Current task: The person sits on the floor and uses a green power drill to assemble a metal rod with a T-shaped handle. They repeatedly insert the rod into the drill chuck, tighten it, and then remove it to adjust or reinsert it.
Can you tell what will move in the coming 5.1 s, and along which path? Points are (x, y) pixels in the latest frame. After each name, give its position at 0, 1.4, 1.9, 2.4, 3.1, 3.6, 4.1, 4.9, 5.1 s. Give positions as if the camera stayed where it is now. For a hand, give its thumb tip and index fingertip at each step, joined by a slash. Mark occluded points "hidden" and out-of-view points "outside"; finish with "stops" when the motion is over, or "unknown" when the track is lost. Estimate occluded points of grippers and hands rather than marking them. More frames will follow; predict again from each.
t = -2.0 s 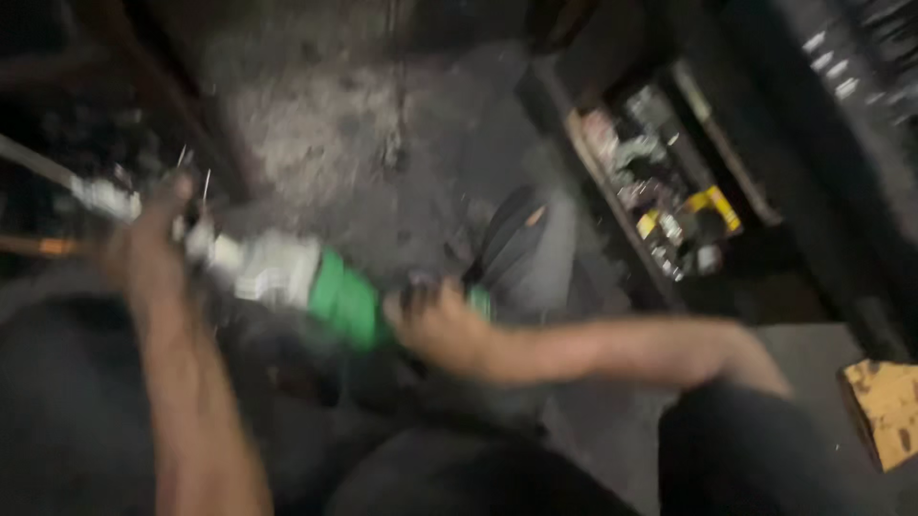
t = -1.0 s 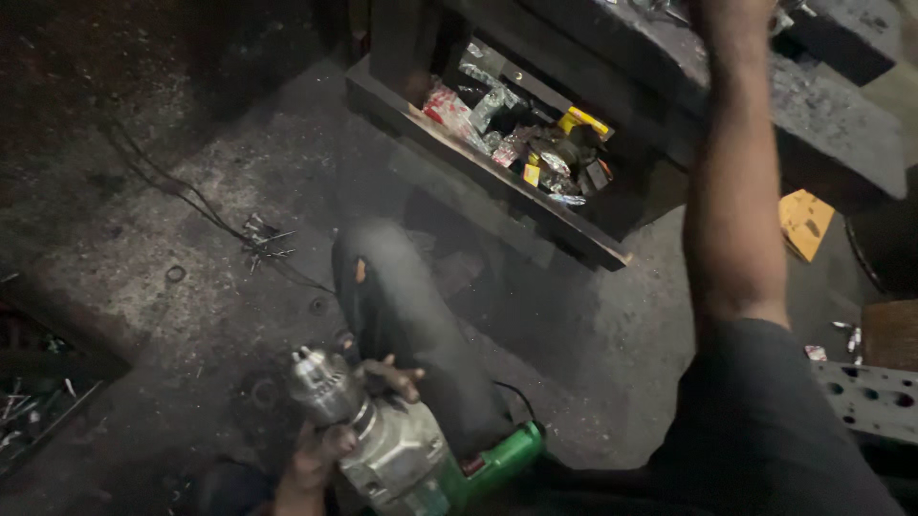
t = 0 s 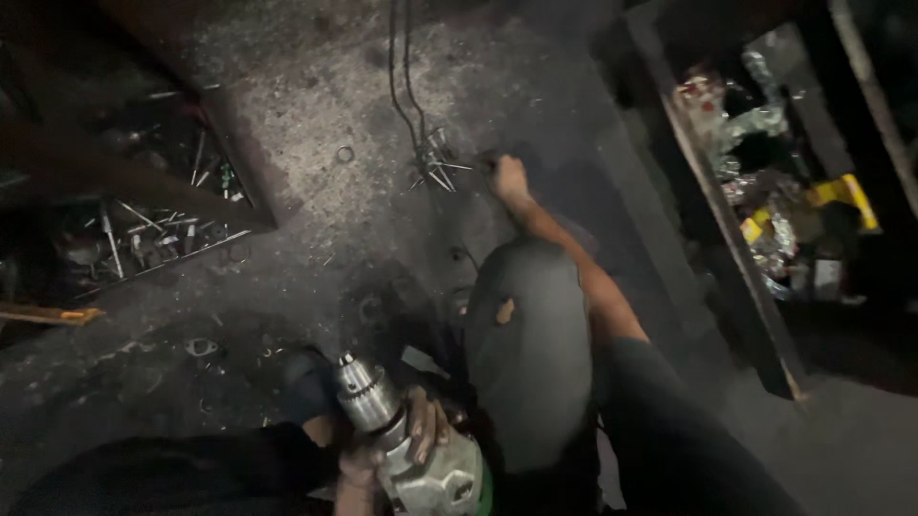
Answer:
green power drill: (433, 480) (417, 502) outside outside outside outside (410, 515) (432, 489) (424, 463)
T-shaped metal valve rod: (486, 159) hidden (342, 353) (327, 329) (305, 349) (296, 353) (308, 358) (348, 284) (331, 268)
left hand: (376, 472)/(404, 433) (370, 454)/(411, 409) (342, 463)/(419, 455) (303, 480)/(412, 447) (327, 445)/(413, 421) (335, 430)/(401, 405) (346, 413)/(409, 395) (366, 387)/(416, 371) (347, 360)/(391, 354)
right hand: (477, 165)/(477, 157) (548, 23)/(544, 1) (346, 286)/(335, 271) (332, 268)/(323, 255) (307, 283)/(281, 284) (298, 291)/(260, 277) (304, 319)/(280, 300) (618, 327)/(592, 310) (657, 397)/(653, 335)

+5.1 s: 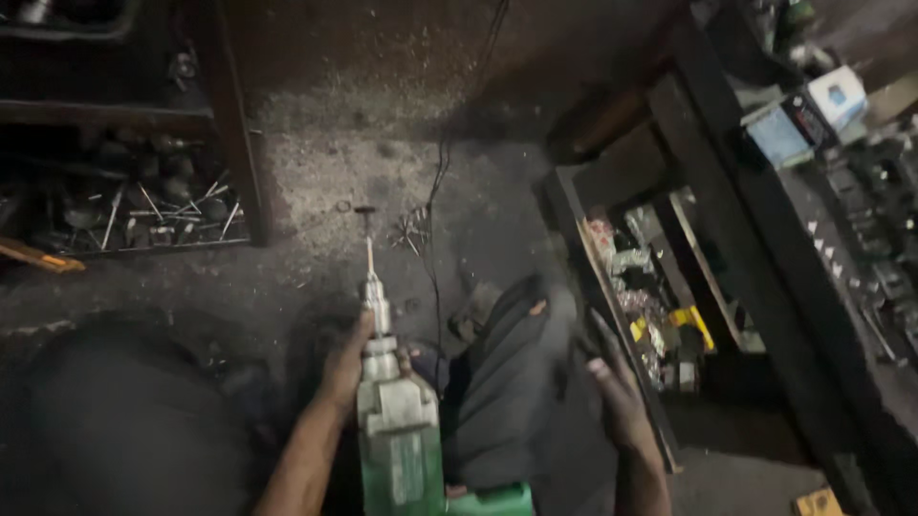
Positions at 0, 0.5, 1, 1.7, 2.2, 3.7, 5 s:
green power drill: (399, 423) (387, 420) (379, 416) (375, 437) (369, 427) (389, 441) (410, 458)
T-shaped metal valve rod: (369, 244) (249, 276) (279, 256) (317, 235) (317, 245) (377, 252) (406, 271)
flat gray scraper piece: hidden hidden hidden hidden hidden (386, 241) (420, 280)
left hand: (360, 315)/(387, 328) (308, 330)/(337, 322) (307, 328)/(342, 334) (343, 353)/(362, 357) (343, 368)/(361, 367) (382, 359)/(407, 360) (396, 402)/(420, 391)
right hand: (581, 368)/(576, 337) (477, 469)/(440, 445) outside/(459, 449) (468, 437)/(475, 323) (383, 320)/(382, 310) (358, 258)/(363, 250) (393, 286)/(399, 277)

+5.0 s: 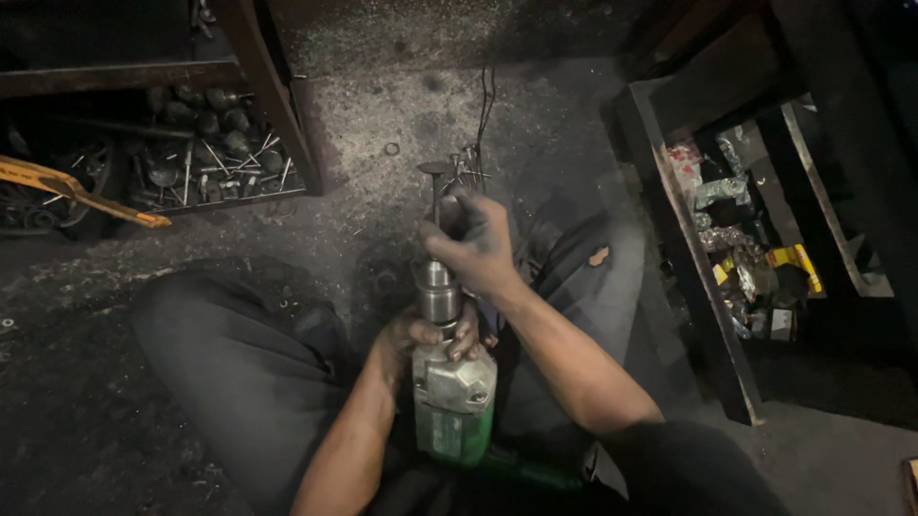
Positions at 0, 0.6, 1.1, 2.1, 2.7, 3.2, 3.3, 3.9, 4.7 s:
green power drill: (455, 394) (450, 387) (449, 388) (432, 384) (430, 359) (449, 372) stops
T-shaped metal valve rod: (436, 205) (432, 184) (436, 185) (404, 203) (395, 194) (411, 192) (420, 188) (417, 193) (424, 187)
flat gray scraper piece: (452, 214) (440, 176) (419, 175) hidden hidden hidden hidden hidden hidden
small dark piece of sandpaper: hidden hidden hidden hidden hidden (413, 169) (425, 169) (422, 168) (435, 170)
left hand: (436, 341)/(464, 330) (434, 328)/(457, 324) (438, 323)/(459, 319) (416, 338)/(437, 329) (421, 317)/(442, 304) (433, 308)/(452, 304) (436, 308)/(456, 305) (429, 316)/(448, 312) (428, 299)/(450, 301)
right hand: (423, 223)/(429, 212) (399, 183)/(410, 184) (392, 189)/(412, 200) (417, 240)/(413, 235) (451, 250)/(453, 245) (436, 148)/(411, 154) (445, 144)/(413, 153) (448, 146)/(406, 140) (445, 163)/(420, 160)

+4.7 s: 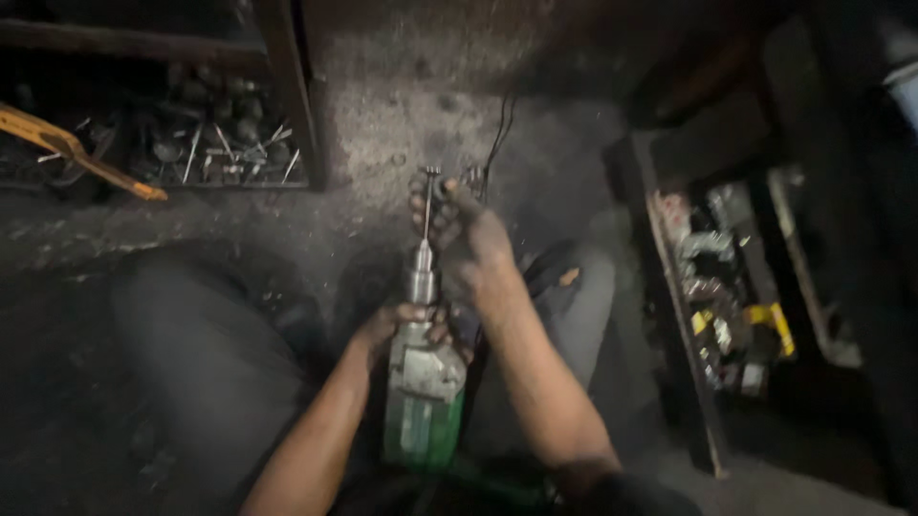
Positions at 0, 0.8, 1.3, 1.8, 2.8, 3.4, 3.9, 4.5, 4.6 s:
left hand: (419, 311)/(439, 315) (401, 317)/(428, 320) (403, 314)/(425, 317) (406, 313)/(430, 316) (419, 310)/(440, 315) stops

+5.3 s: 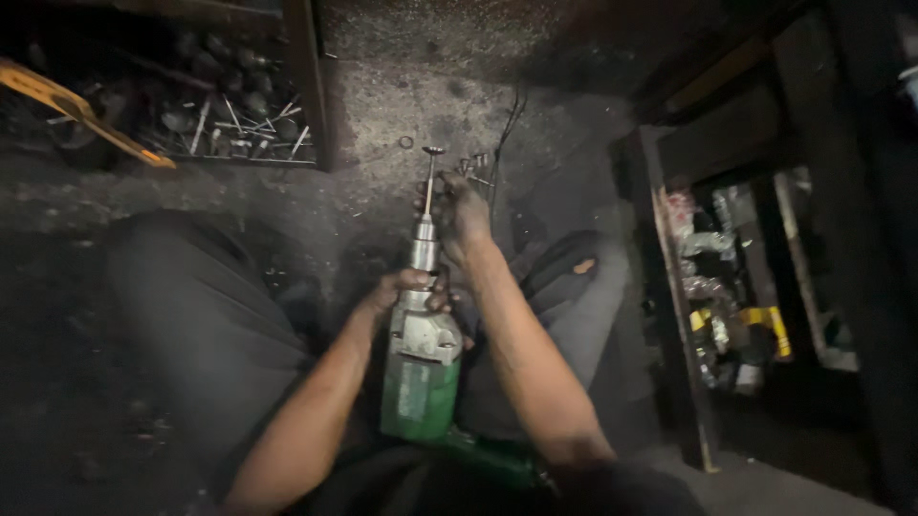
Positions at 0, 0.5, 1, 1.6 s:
small dark piece of sandpaper: (442, 186) (437, 166) (444, 166) (448, 164)
right hand: (449, 169)/(432, 172) (419, 163)/(423, 174) (426, 158)/(430, 175) (432, 160)/(435, 167)

